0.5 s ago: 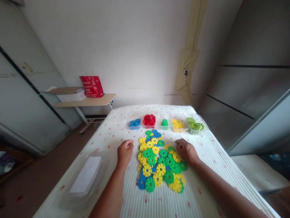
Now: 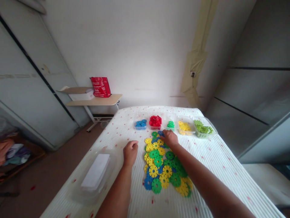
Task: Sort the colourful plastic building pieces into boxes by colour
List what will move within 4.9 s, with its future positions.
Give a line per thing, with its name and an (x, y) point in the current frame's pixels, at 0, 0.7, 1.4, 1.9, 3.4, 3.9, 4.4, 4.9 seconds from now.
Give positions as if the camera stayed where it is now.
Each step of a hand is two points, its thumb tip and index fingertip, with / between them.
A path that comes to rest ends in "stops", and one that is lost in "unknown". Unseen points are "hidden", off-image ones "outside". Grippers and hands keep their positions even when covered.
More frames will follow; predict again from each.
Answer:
bunch of blue flower-shaped pieces: (161, 133) (160, 133) (148, 122) hidden hidden hidden hidden hidden
left hand: (135, 145)/(138, 142) (135, 145)/(138, 143) (135, 145)/(138, 143) (136, 145)/(139, 143) (152, 150)/(154, 149) (146, 147)/(149, 145) (146, 147)/(149, 145) (144, 145)/(147, 144)
right hand: (161, 136)/(163, 134) (159, 134)/(161, 132) (148, 124)/(148, 122) (164, 131)/(161, 131) (170, 145)/(166, 140) (160, 143)/(159, 138) (159, 142)/(157, 137) (159, 138)/(157, 133)

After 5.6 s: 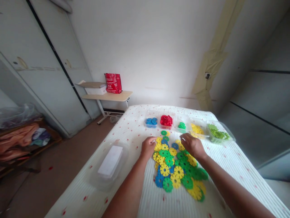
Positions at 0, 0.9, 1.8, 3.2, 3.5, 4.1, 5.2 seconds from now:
bunch of yellow flower-shaped pieces: (159, 140) (161, 138) (154, 147) hidden hidden hidden hidden
left hand: (154, 143)/(157, 138) (161, 143)/(162, 138) (150, 150)/(154, 144) (173, 129)/(175, 129) (148, 142)/(151, 141) stops
right hand: (182, 139)/(180, 139) (199, 147)/(196, 148) (198, 147)/(196, 148) (199, 147)/(197, 149) (198, 147)/(197, 150) (199, 147)/(197, 149) (209, 178)/(205, 175)

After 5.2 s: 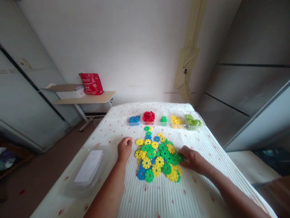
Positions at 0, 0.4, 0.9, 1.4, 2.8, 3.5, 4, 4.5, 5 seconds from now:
bunch of green flower-shaped pieces: (179, 158) (178, 158) (174, 155) (174, 150) (161, 118) stops
left hand: (130, 141)/(132, 140) (130, 141)/(133, 140) (130, 141)/(132, 140) (130, 141)/(133, 140) (130, 142)/(133, 140) (140, 146)/(140, 138) (139, 145)/(140, 140) (140, 146)/(141, 138) (140, 148)/(143, 141)
right hand: (183, 162)/(180, 159) (181, 162)/(178, 155) (177, 160)/(175, 156) (176, 155)/(175, 153) (175, 137)/(174, 138) stops

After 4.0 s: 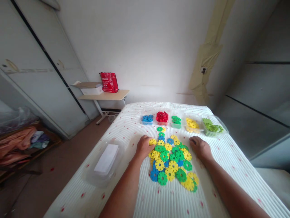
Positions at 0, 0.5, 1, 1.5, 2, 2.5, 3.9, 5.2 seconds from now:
yellow flower-shaped piece: (153, 142) (152, 143) (153, 144) (153, 144) (161, 143) (182, 128) hidden hidden
left hand: (153, 145)/(153, 139) (153, 145)/(154, 138) (154, 148)/(156, 141) (153, 146)/(154, 138) (160, 148)/(159, 132) (154, 143)/(155, 133) (142, 141)/(146, 138) (146, 143)/(149, 140)
right hand: (191, 141)/(190, 141) (191, 141)/(190, 141) (191, 141)/(189, 141) (191, 141)/(189, 141) (173, 141)/(171, 142) (181, 127)/(181, 129) (194, 141)/(192, 141) (194, 141)/(192, 141)

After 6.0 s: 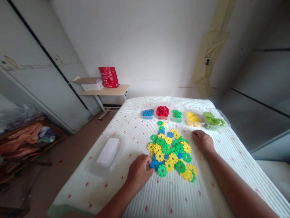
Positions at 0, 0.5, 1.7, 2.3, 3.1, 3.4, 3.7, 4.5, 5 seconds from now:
blue flower-shaped piece: (152, 165) (162, 132) (151, 111) hidden hidden hidden hidden hidden hidden
blue flower-shaped piece: (170, 134) (170, 134) (151, 110) hidden hidden hidden hidden hidden hidden
bunch of yellow flower-shaped pieces: (175, 133) (175, 133) (175, 133) (175, 133) (175, 130) (174, 131) (175, 132) (191, 116) hidden
left hand: (149, 169)/(150, 167) (159, 134)/(162, 134) (153, 113)/(152, 112) (144, 130)/(144, 129) (143, 131)/(144, 130) (143, 131)/(144, 130) (143, 131)/(144, 130) (144, 131)/(145, 130) (162, 146)/(159, 140)
right hand: (194, 134)/(192, 134) (194, 134)/(192, 134) (194, 134)/(192, 135) (184, 135)/(184, 132) (174, 130)/(175, 126) (173, 132)/(173, 130) (174, 133)/(173, 131) (189, 126)/(187, 126) (190, 134)/(190, 137)

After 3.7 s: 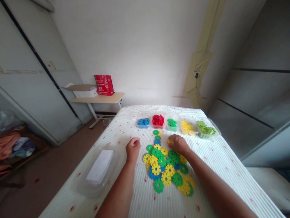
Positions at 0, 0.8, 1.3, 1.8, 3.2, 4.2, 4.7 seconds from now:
bunch of yellow flower-shaped pieces: (171, 142) (186, 125) hidden hidden hidden hidden hidden
left hand: (139, 142)/(139, 140) (140, 142)/(141, 141) (159, 157)/(155, 151) (159, 157)/(155, 148) (159, 154)/(158, 151) (161, 161)/(165, 155) (162, 164)/(167, 157)
right hand: (170, 143)/(169, 140) (184, 136)/(182, 135) (186, 143)/(185, 146) stops

